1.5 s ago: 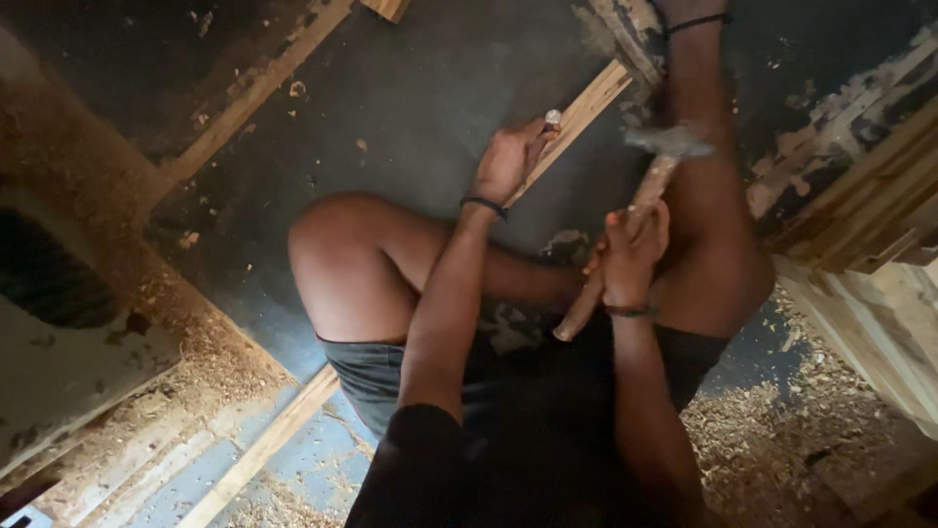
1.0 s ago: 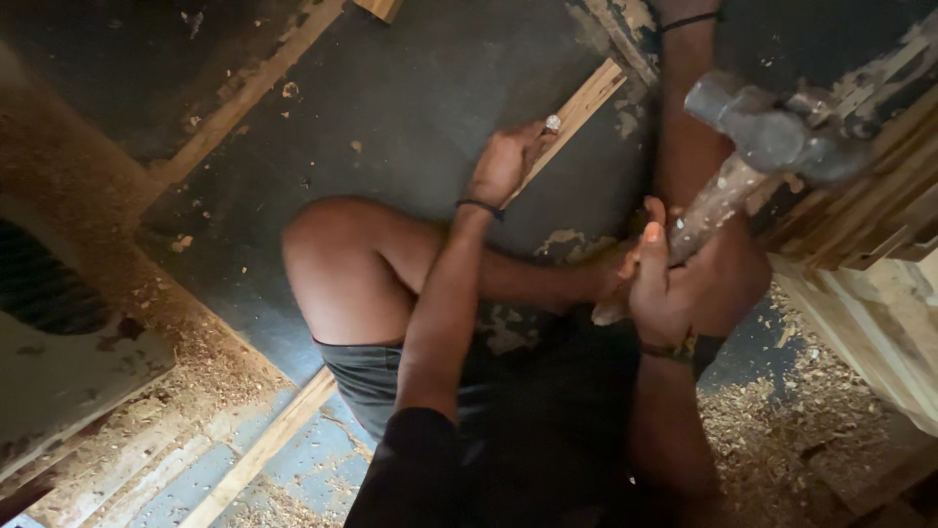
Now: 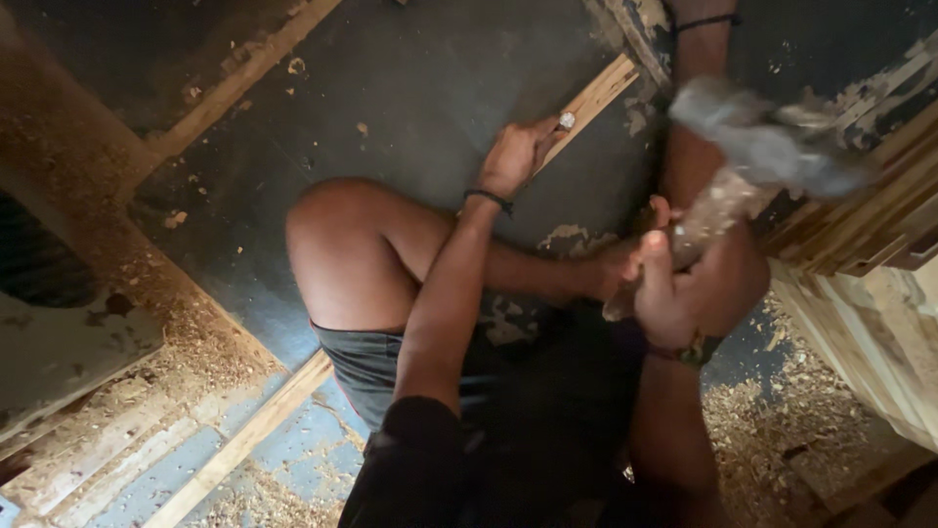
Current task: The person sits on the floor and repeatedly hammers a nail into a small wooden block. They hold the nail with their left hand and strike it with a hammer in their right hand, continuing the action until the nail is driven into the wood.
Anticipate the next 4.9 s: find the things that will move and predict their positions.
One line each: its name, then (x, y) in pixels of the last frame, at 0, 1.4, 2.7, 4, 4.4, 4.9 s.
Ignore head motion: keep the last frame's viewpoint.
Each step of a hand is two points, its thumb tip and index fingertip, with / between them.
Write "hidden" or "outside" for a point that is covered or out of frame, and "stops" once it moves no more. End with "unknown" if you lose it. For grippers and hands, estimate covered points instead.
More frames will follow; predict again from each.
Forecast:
wooden-handled hammer: (721, 205) (613, 193) (614, 201) (617, 204) (732, 218) (650, 189)
left hand: (561, 135)/(565, 121) (559, 139)/(572, 124) (557, 149)/(564, 140) (550, 152)/(559, 148) (557, 135)/(561, 125) (558, 145)/(557, 136)
right hand: (660, 226)/(671, 219) (598, 219)/(627, 211) (594, 224)/(620, 210) (598, 222)/(624, 215) (667, 241)/(669, 236) (617, 215)/(643, 206)

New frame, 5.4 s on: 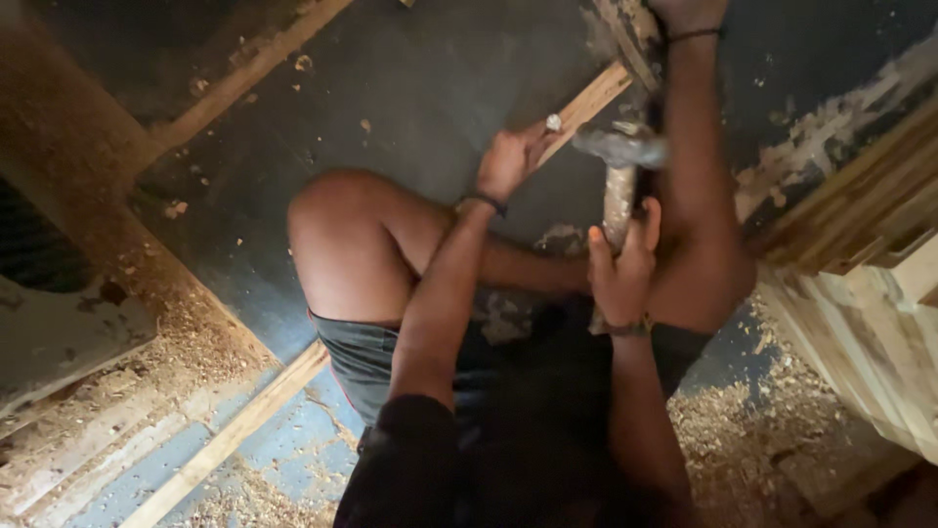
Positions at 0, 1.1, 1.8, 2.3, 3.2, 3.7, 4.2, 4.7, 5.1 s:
wooden-handled hammer: (617, 210) (606, 214) (732, 223) (589, 201) (588, 197) (652, 213) (682, 207) (636, 206) (721, 234)
nail-like metal chisel: (548, 131) (542, 133) (545, 134) (544, 131) (536, 146) (540, 137) stops
left hand: (552, 137)/(555, 126) (546, 138)/(546, 128) (544, 139)/(548, 129) (540, 142)/(542, 131) (531, 153)/(540, 138) (547, 141)/(548, 131) (541, 144)/(543, 138) (546, 148)/(547, 135) (548, 146)/(547, 134)
right hand: (597, 230)/(625, 214) (589, 234)/(620, 222) (656, 225)/(688, 203) (573, 220)/(602, 210) (575, 217)/(598, 213) (618, 237)/(632, 218) (629, 234)/(647, 217) (611, 235)/(619, 228) (656, 252)/(663, 239)

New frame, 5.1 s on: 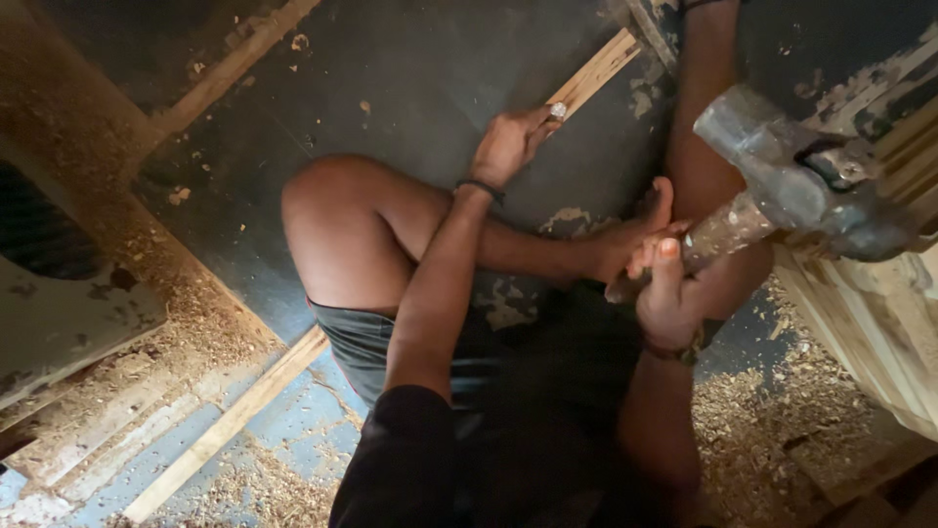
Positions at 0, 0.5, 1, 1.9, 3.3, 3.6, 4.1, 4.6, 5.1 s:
wooden-handled hammer: (737, 220) (603, 183) (713, 202) (591, 238) (581, 222) (582, 221) (604, 230) (623, 245) (689, 211)
nail-like metal chisel: (553, 117) (548, 121) (557, 118) (522, 99) (521, 114) (519, 89) (525, 109) (533, 81) (559, 97)
left hand: (556, 122)/(555, 110) (550, 130)/(554, 120) (555, 128)/(560, 117) (526, 104)/(518, 95) (520, 126)/(514, 112) (528, 101)/(526, 93) (539, 117)/(541, 113) (540, 106)/(542, 100) (562, 104)/(564, 93)
right hand: (666, 239)/(675, 224) (587, 218)/(612, 207) (658, 229)/(673, 205) (583, 211)/(575, 225) (586, 240)/(571, 240) (580, 242)/(569, 246) (581, 267)/(582, 253) (588, 307)/(591, 320) (619, 288)/(627, 305)

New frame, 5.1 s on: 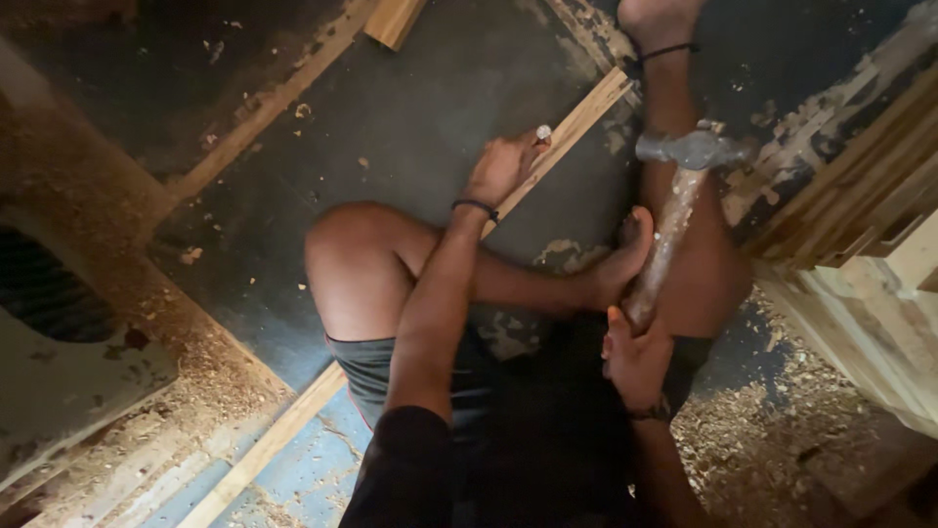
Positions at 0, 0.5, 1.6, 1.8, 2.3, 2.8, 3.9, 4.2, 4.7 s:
wooden-handled hammer: (668, 232) (796, 229) (694, 216) (795, 236) (612, 204) (742, 198) (701, 219) (790, 232) (613, 218)
nail-like metal chisel: (539, 141) (547, 146) (546, 146) (548, 146) (545, 151) (552, 146) (554, 151) stops
right hand: (613, 309)/(623, 325) (663, 295)/(700, 278) (628, 299)/(651, 281) (665, 293)/(685, 284) (609, 279)/(635, 265) (647, 284)/(661, 273) (629, 296)/(639, 300) (661, 287)/(672, 282) (605, 295)/(628, 290)

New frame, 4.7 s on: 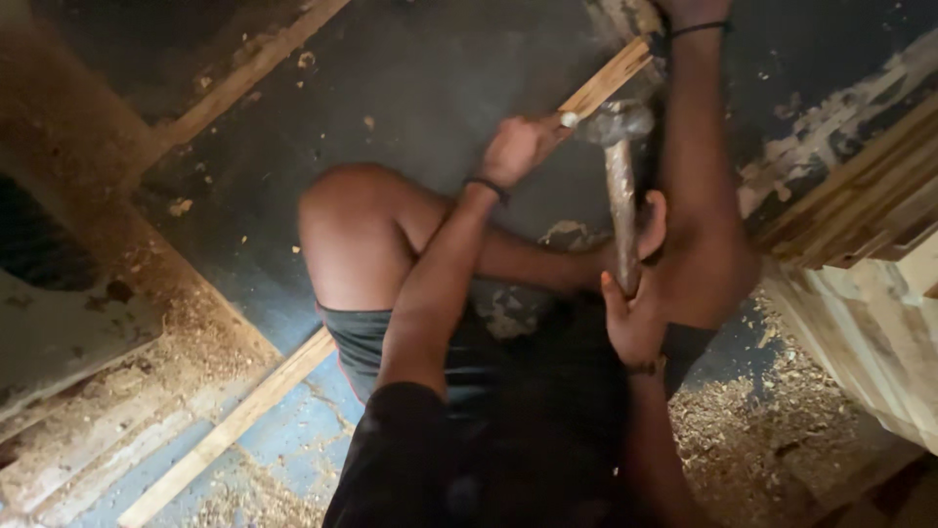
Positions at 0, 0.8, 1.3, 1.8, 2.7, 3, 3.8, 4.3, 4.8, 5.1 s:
wooden-handled hammer: (621, 198) (823, 260) (793, 208) (675, 169) (604, 189) (648, 195) (603, 190) (709, 196) (815, 239) (615, 192)
nail-like metal chisel: (561, 126) (542, 112) (551, 115) (540, 110) (551, 121) (549, 119) (550, 123) (553, 121) (558, 128) (550, 135)
left hand: (563, 132)/(571, 118) (545, 116)/(543, 107) (547, 120)/(550, 108) (544, 114)/(545, 104) (550, 127)/(552, 120) (550, 125)/(554, 112) (554, 130)/(563, 117) (552, 129)/(557, 114) (551, 134)/(562, 118) (549, 135)/(553, 124)
right hand: (606, 277)/(628, 273) (678, 285)/(684, 281) (661, 270)/(691, 255) (626, 259)/(639, 252) (600, 254)/(626, 240) (613, 273)/(632, 267) (608, 257)/(635, 250) (636, 282)/(653, 269) (678, 276)/(700, 261) (601, 269)/(621, 261)

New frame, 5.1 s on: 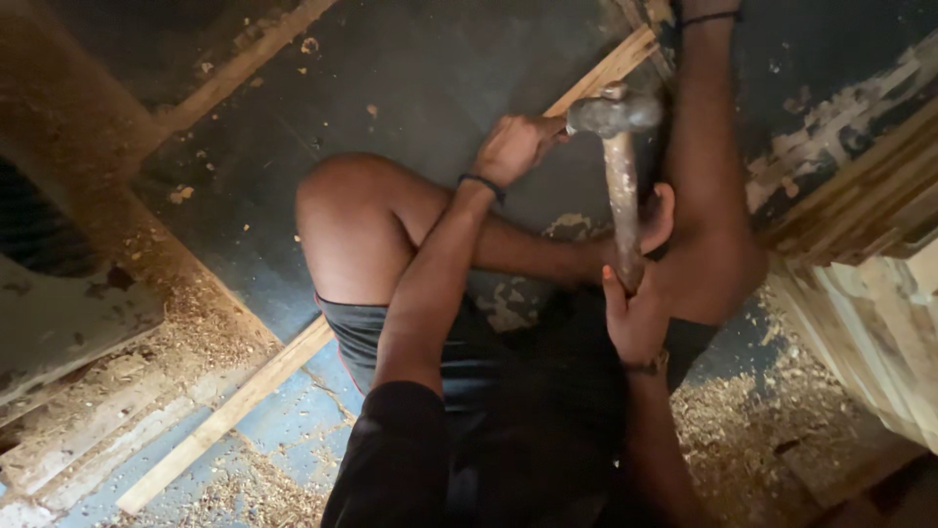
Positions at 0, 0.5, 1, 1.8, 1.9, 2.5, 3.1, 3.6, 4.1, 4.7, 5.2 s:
wooden-handled hammer: (623, 191) (771, 245) (636, 201) (829, 340) (828, 335) (674, 192) (826, 312) (635, 188) (825, 313) (614, 191) (820, 253)
nail-like metal chisel: (558, 132) (555, 130) (559, 136) (554, 124) (556, 126) (538, 118) (546, 123) (540, 117) (543, 120) (545, 107) (544, 111)
left hand: (558, 132)/(562, 120) (553, 138)/(558, 126) (558, 140)/(562, 126) (549, 132)/(558, 114) (548, 133)/(558, 116) (541, 122)/(544, 109) (546, 128)/(548, 114) (546, 121)/(548, 108) (540, 124)/(545, 113) (538, 123)/(534, 123) (538, 118)/(546, 104)
right hand: (607, 269)/(627, 261) (655, 291)/(649, 302) (618, 267)/(646, 259) (702, 311)/(728, 295) (687, 306)/(712, 286) (630, 278)/(633, 278) (710, 304)/(719, 278) (612, 275)/(624, 268) (681, 301)/(703, 282) (602, 278)/(621, 269) (687, 290)/(704, 273)

